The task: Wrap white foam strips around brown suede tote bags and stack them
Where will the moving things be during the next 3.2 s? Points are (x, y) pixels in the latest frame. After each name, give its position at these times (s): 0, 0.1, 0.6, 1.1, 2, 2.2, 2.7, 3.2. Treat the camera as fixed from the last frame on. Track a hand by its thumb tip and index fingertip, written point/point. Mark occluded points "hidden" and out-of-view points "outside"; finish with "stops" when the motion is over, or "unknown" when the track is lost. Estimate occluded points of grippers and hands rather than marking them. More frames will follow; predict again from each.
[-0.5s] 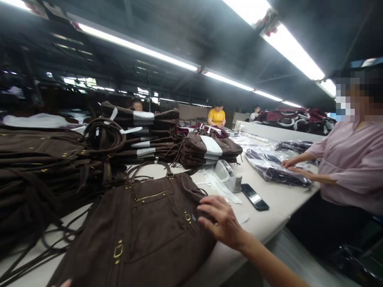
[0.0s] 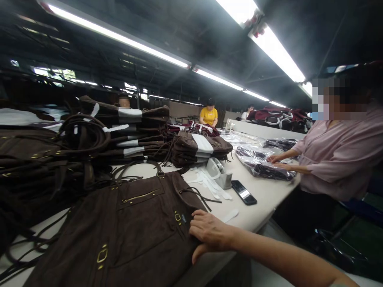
brown suede tote bag: (132, 231) (131, 231) (128, 225) (128, 227) (122, 231) (125, 233) (124, 238) (126, 228)
right hand: (192, 271)/(193, 238) (190, 271)/(189, 236) (188, 246)/(180, 224) (170, 212)/(173, 207) (157, 242)/(158, 238) (159, 255)/(158, 238) (165, 282)/(161, 253) (165, 232)/(171, 219)

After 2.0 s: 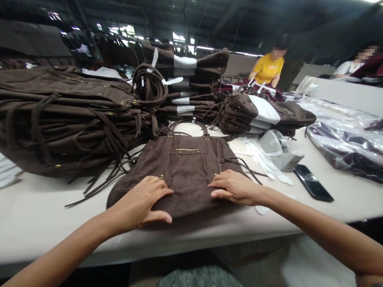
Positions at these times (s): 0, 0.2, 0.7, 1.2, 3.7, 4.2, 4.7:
left hand: (172, 221)/(174, 195) (163, 215)/(162, 191) (141, 192)/(141, 197) (150, 208)/(149, 202) unknown
right hand: (212, 196)/(209, 191) (214, 208)/(210, 192) (217, 229)/(213, 204) (219, 191)/(227, 183) unknown

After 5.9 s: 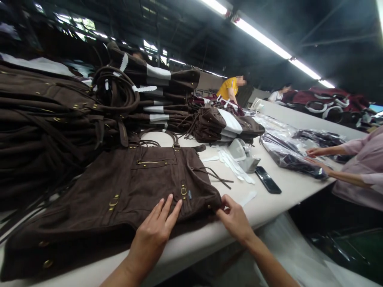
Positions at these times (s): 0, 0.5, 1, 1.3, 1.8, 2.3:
brown suede tote bag: (135, 195) (132, 199) (132, 198) (132, 197) (134, 196) (143, 194)
left hand: (165, 220)/(180, 203) (164, 220)/(179, 204) (172, 217)/(190, 204) (171, 216)/(189, 204) (172, 219)/(188, 205) (161, 222)/(172, 206)
right hand: (216, 206)/(219, 209) (197, 190)/(212, 192) (212, 194)/(214, 205) (217, 199)/(208, 190) (209, 215)/(210, 204) (217, 223)/(205, 207)

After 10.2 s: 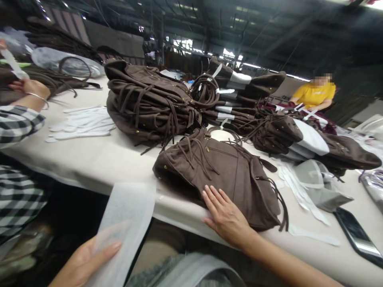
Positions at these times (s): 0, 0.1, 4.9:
brown suede tote bag: (218, 177) (219, 177) (211, 200)
wide white foam strip: hidden (131, 231) (213, 163)
right hand: (205, 216)/(204, 192) (205, 216)/(203, 193) (223, 174)/(219, 172)

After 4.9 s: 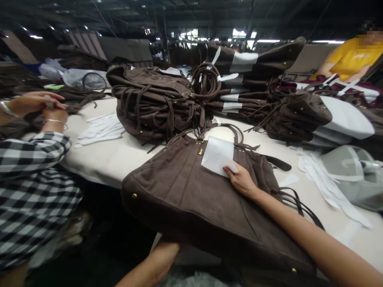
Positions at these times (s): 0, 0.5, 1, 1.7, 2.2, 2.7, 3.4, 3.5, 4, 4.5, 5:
brown suede tote bag: (212, 195) (209, 196) (204, 187) (212, 191) (215, 171) (218, 167) (214, 169) (215, 169) (221, 169) (218, 168) (216, 172)
wide white foam strip: (217, 157) (194, 261) (219, 227) (202, 236) (212, 191) (211, 221) stops
left hand: (191, 229)/(190, 225) (180, 275)/(172, 232) (225, 220)/(225, 203) (188, 221)/(199, 216) (206, 173)/(206, 171) (197, 186)/(212, 174) (171, 198)/(188, 191) (170, 198)/(190, 194) (174, 204)/(192, 198) (204, 174)/(213, 168) (188, 162)/(191, 159)
right hand: (225, 169)/(222, 167) (222, 169)/(220, 168) (219, 178)/(214, 175) (252, 263)/(245, 224) (261, 199)/(250, 194) (261, 206)/(247, 192) (262, 220)/(255, 199) (260, 222)/(252, 202) (210, 196)/(199, 177) (209, 204)/(199, 186) (266, 174)/(270, 163)

